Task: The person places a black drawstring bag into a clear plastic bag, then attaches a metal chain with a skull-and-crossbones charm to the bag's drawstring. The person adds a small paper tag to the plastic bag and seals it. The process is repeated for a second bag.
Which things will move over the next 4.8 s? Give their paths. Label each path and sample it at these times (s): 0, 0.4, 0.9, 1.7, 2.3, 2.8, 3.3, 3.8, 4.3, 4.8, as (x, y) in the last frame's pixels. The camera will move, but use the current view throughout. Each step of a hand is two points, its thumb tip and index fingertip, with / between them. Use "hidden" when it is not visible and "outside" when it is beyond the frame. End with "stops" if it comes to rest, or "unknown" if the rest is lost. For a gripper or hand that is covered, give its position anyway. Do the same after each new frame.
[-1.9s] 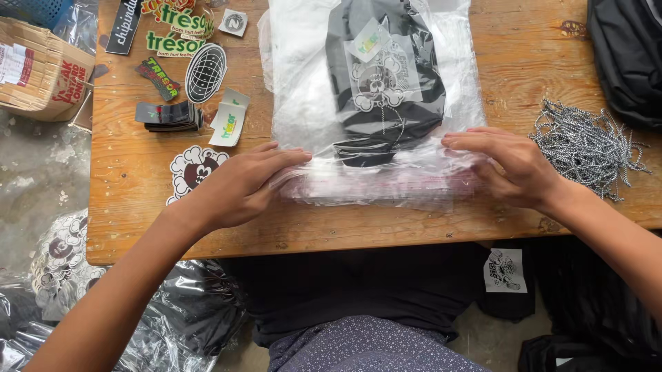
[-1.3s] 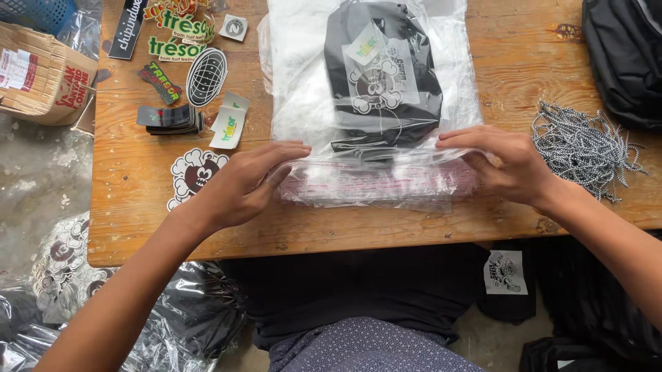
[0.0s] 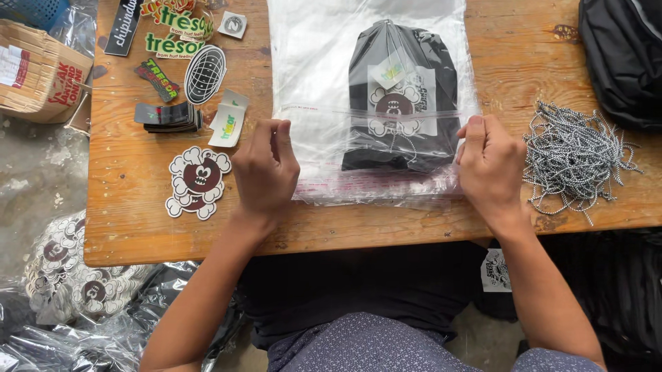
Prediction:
black pouch in clear plastic bag: (398, 98) (396, 98) (399, 97) (401, 95) (401, 97) (399, 97) (399, 94) (413, 78) (481, 132) (253, 205)
left hand: (281, 121)/(286, 136) (284, 124)/(286, 132) (295, 134)/(291, 139) (397, 196)/(394, 131) (395, 196)/(386, 133) (367, 184)/(335, 128) (355, 168)/(340, 125) (386, 132)/(359, 64) (367, 129)/(357, 90) (133, 272)/(124, 253)
right hand: (477, 117)/(462, 140) (471, 121)/(472, 139) (458, 134)/(465, 150) (460, 133)/(466, 146) (404, 172)/(413, 126) (400, 178)/(420, 127) (396, 180)/(428, 118) (417, 138)/(423, 113) (587, 146)/(578, 127) (323, 180)/(298, 169)

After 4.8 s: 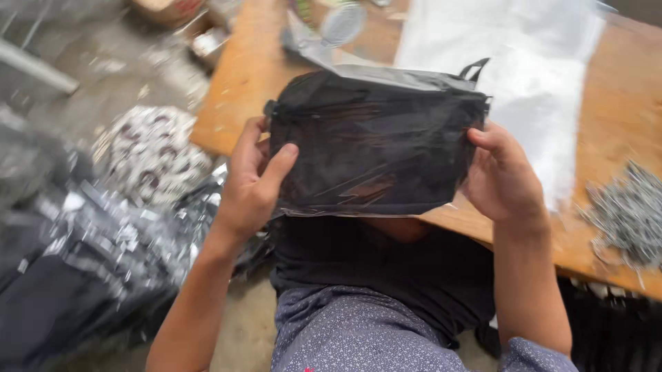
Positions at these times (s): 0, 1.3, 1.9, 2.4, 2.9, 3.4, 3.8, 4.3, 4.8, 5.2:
black pouch in clear plastic bag: (374, 143) (197, 241) (203, 219) (211, 218) (237, 235) stops
black pouch with Gear 5 patch: (498, 326) (498, 326) (498, 326) (498, 326) (498, 326) (498, 326) (498, 326) (511, 327) outside outside
left hand: (291, 146)/(287, 130) (226, 260)/(233, 276) (183, 197)/(155, 186) (194, 199)/(163, 188) (140, 179)/(143, 173) (503, 139)/(514, 139) outside (576, 297)/(565, 299) (597, 370)/(578, 353) outside
right hand: (469, 135)/(444, 121) (171, 224)/(155, 199) (206, 276)/(199, 249) (212, 274)/(211, 247) (175, 230)/(173, 229) (535, 175)/(516, 178) outside (512, 352)/outside outside outside

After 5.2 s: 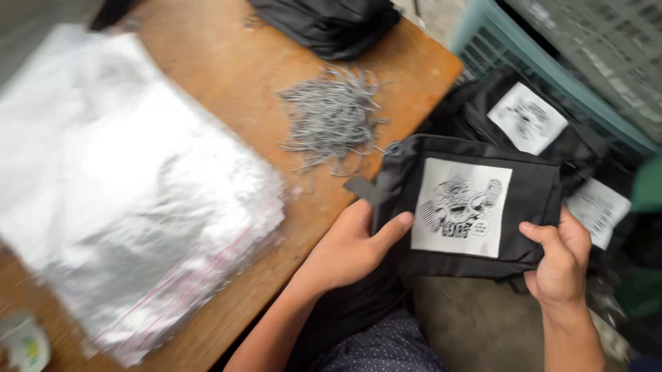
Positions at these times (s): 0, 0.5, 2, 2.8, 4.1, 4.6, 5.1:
black pouch with Gear 5 patch: (465, 208) (113, 243) (85, 212) (74, 209) (108, 199) stops
black-and-white cord: hidden hidden hidden hidden hidden (293, 143) (279, 169)
left hand: (409, 215)/(408, 194) (8, 294)/(39, 271) (62, 271)/(56, 252) (58, 284)/(37, 248) (129, 214)/(121, 217) (216, 161)/(214, 160) (225, 152)/(175, 102)
right hand: (526, 225)/(522, 197) (194, 203)/(188, 197) (80, 150)/(95, 117) (96, 233)/(93, 183) (229, 94)/(241, 100) (271, 150)/(296, 144) (259, 144)/(269, 149)

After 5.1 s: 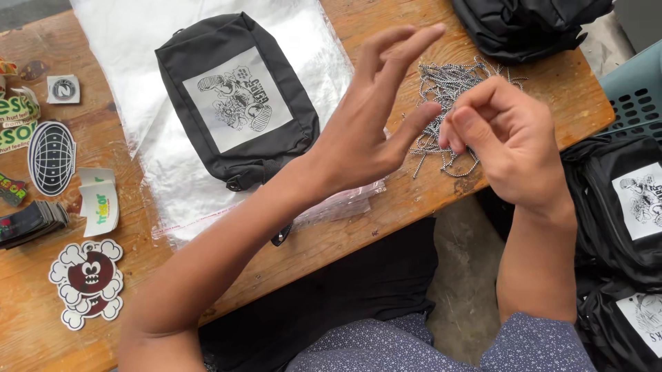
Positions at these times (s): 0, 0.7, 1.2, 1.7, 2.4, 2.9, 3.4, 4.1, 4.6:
black-and-white cord: (458, 145) (411, 117) (130, 108) (31, 263) (58, 238) (229, 91) (283, 71) (263, 105) (277, 108)
skull-and-crossbones tag: (88, 273) (88, 273) (88, 273) (85, 273) (91, 248) (232, 124) (249, 117) (251, 127) (249, 126)
left hand: (438, 104)/(436, 30) (348, 147)/(349, 164) (180, 230)/(179, 226) outside outside (186, 128)/(191, 129) (220, 113)/(223, 116) (224, 127)/(225, 127) (219, 126)/(223, 126)
right hand: (455, 111)/(457, 120) (442, 93)/(430, 104) (165, 114)/(183, 152) (72, 299)/(64, 264) (37, 259)/(48, 253) (219, 99)/(225, 104) (286, 65)/(277, 74) (266, 95)/(262, 88) (279, 110)/(276, 107)

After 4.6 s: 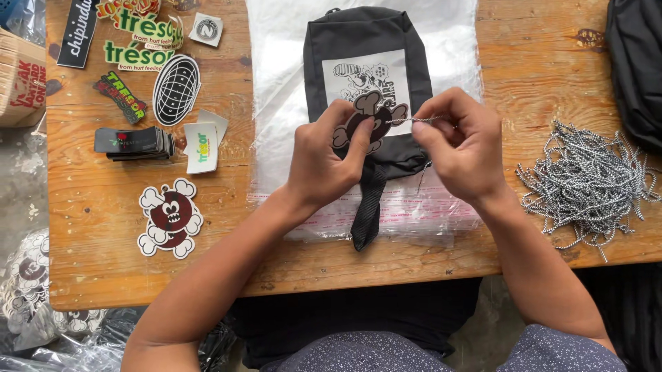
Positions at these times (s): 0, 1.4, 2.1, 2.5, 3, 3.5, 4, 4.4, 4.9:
black-and-white cord: (417, 120) (417, 126) (429, 121) (444, 118) (451, 103) (414, 147) (416, 154) (417, 161) (419, 170)
skull-and-crossbones tag: (369, 124) (377, 134) (389, 139) (418, 128) (430, 112) (421, 134) (415, 133) (405, 134) (410, 136)
left hand: (363, 120)/(366, 121) (381, 136)/(375, 147) (383, 142)/(379, 149) (350, 174)/(380, 155) (365, 172)/(384, 166) (370, 180)/(379, 177) (381, 158)/(376, 168) (374, 151)/(363, 162) (382, 132)/(371, 145)
right hand: (417, 122)/(416, 118) (413, 124)/(417, 124) (466, 86)/(459, 92) (457, 101)/(456, 106) (452, 97)/(457, 100) (417, 147)/(414, 145) (403, 165)/(403, 166) (404, 167)/(414, 148) (422, 155)/(413, 151)

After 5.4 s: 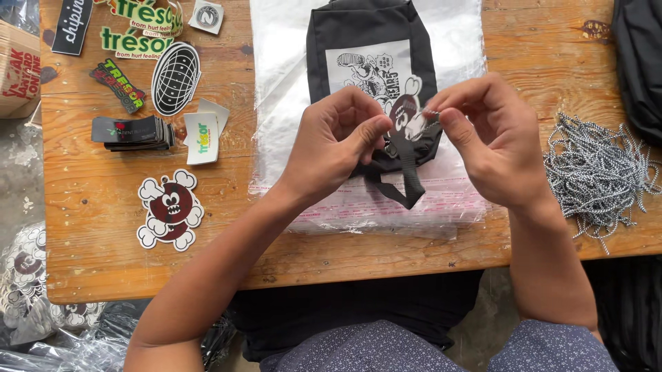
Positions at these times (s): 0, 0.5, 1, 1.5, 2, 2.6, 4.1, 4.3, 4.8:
black-and-white cord: (422, 120) (427, 104) (413, 128) (409, 129) (405, 128) (401, 134) (403, 150) (402, 151) (408, 146)
skull-and-crossbones tag: (408, 114) (409, 132) (405, 139) (411, 144) (408, 141) (399, 146) (403, 141) (399, 140) (405, 139)
left hand: (393, 122)/(381, 127) (392, 125)/(388, 124) (394, 129)/(398, 127) (399, 129)/(401, 125) (398, 129)/(398, 129) (401, 135)/(380, 132) (388, 143)/(383, 152) (387, 138)/(380, 154) (405, 140)/(399, 147)
right hand: (443, 111)/(444, 109) (438, 106)/(443, 93) (423, 117)/(423, 115) (413, 125)/(420, 121) (404, 128)/(411, 122) (405, 142)/(401, 132) (410, 143)/(421, 139) (413, 149)/(427, 151) (413, 138)/(417, 151)

